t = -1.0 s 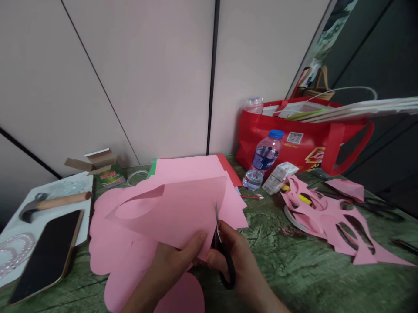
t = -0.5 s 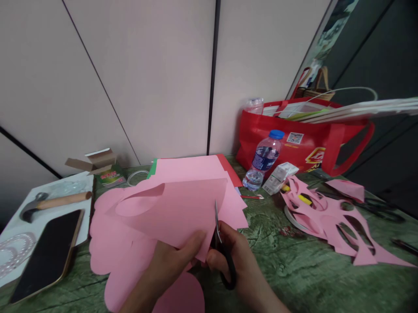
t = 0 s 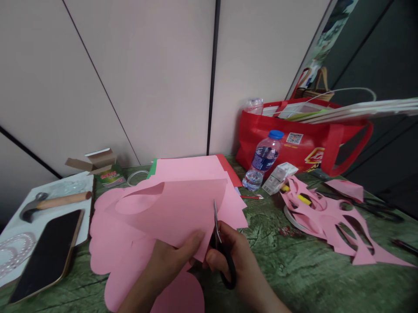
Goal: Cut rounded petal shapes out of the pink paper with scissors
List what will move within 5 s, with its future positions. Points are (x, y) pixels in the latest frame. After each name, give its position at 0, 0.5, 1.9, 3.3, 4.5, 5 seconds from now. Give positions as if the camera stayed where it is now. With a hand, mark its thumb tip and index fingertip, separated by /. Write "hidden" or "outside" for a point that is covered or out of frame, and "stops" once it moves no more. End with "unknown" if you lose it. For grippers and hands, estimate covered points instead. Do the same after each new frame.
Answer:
left hand: (199, 230)/(200, 245) (198, 231)/(195, 246) (194, 223)/(193, 223) (194, 229)/(194, 222) (190, 226)/(190, 219) (189, 225)/(188, 219)

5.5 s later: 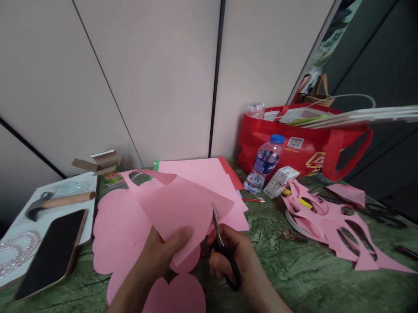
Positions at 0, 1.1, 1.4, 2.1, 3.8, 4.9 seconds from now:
black-handled scissors: (222, 248) (222, 249) (222, 249) (223, 249) (230, 254) (245, 213)
pink paper sheet with curved cuts: (181, 209) (183, 209) (182, 209) (184, 209) (245, 235) (253, 216)
left hand: (190, 225)/(189, 219) (192, 230)/(191, 225) (192, 232)/(191, 225) (192, 234)/(189, 224) (182, 224)/(196, 232) (204, 223)/(207, 224)
right hand: (200, 259)/(209, 246) (200, 266)/(208, 247) (198, 268)/(209, 247) (201, 273)/(210, 249) (201, 250)/(209, 242) (241, 208)/(242, 196)

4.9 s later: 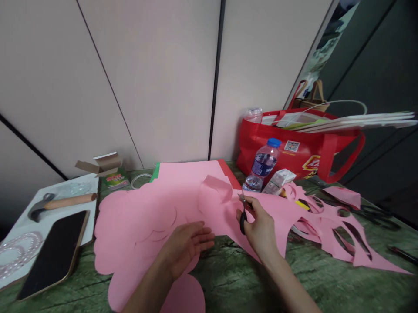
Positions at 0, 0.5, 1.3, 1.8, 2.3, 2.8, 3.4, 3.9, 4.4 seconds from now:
black-handled scissors: (244, 214) (268, 199) (257, 274) (230, 252) (228, 237) (230, 241) (220, 235) (212, 242) (213, 243)
pink paper sheet with curved cuts: (251, 217) (242, 212) (187, 215) (175, 218) (183, 210) (190, 204) (203, 203) (202, 204) (200, 201)
left hand: (204, 224)/(207, 225) (206, 226)/(209, 224) (117, 209)/(175, 189) (125, 199)/(145, 188) (179, 212)/(167, 195) (177, 207)/(175, 205) (187, 211)/(183, 209) (188, 212)/(182, 230) (189, 208)/(186, 205)
right hand: (240, 210)/(241, 198) (263, 203)/(264, 193) (258, 254)/(238, 260) (256, 254)/(222, 246) (248, 239)/(222, 231) (212, 251)/(215, 231) (209, 235)/(204, 220) (205, 233)/(196, 231) (204, 235)/(202, 244)

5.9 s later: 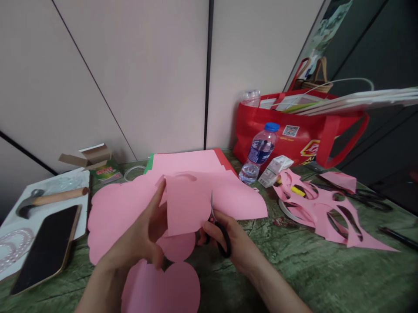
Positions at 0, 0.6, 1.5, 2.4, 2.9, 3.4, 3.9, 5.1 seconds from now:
pink paper sheet with curved cuts: (206, 198) (196, 204) stops
right hand: (201, 221)/(202, 232) (194, 234)/(196, 236) (196, 236)/(201, 238) (194, 233)/(198, 239) (196, 235)/(202, 237) (195, 234)/(195, 237) stops

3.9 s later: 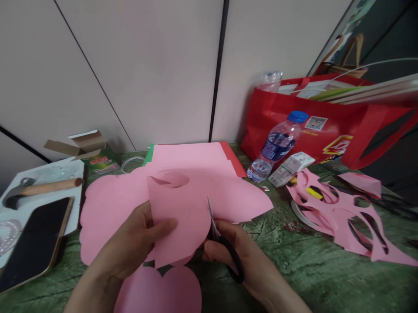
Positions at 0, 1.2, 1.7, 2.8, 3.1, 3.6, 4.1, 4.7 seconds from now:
left hand: (181, 220)/(182, 206) (183, 220)/(184, 206) (182, 220)/(183, 205) (182, 220)/(183, 206) (181, 221)/(182, 207) (180, 220)/(181, 206) (180, 219)/(179, 206) (177, 213)/(179, 194)

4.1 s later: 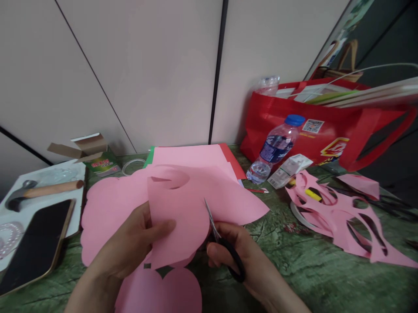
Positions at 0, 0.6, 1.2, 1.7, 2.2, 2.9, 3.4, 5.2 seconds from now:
black-handled scissors: (219, 241) (220, 245) (226, 236) (222, 241) stops
pink paper sheet with curved cuts: (199, 203) (202, 203) (215, 198) (207, 202) (207, 200) (208, 200) (208, 199) hidden
left hand: (180, 221)/(180, 208) (178, 215)/(179, 196) (198, 255)/(199, 216) (201, 218)/(203, 245) (199, 221)/(201, 232) (196, 222)/(195, 230) (195, 220)/(191, 226) unknown
right hand: (203, 250)/(205, 252) (196, 253)/(208, 245) (210, 230)/(213, 247) (203, 239)/(205, 248) (213, 247)/(208, 247) (203, 255)/(208, 248) (202, 252)/(212, 246) (204, 247)/(208, 247)

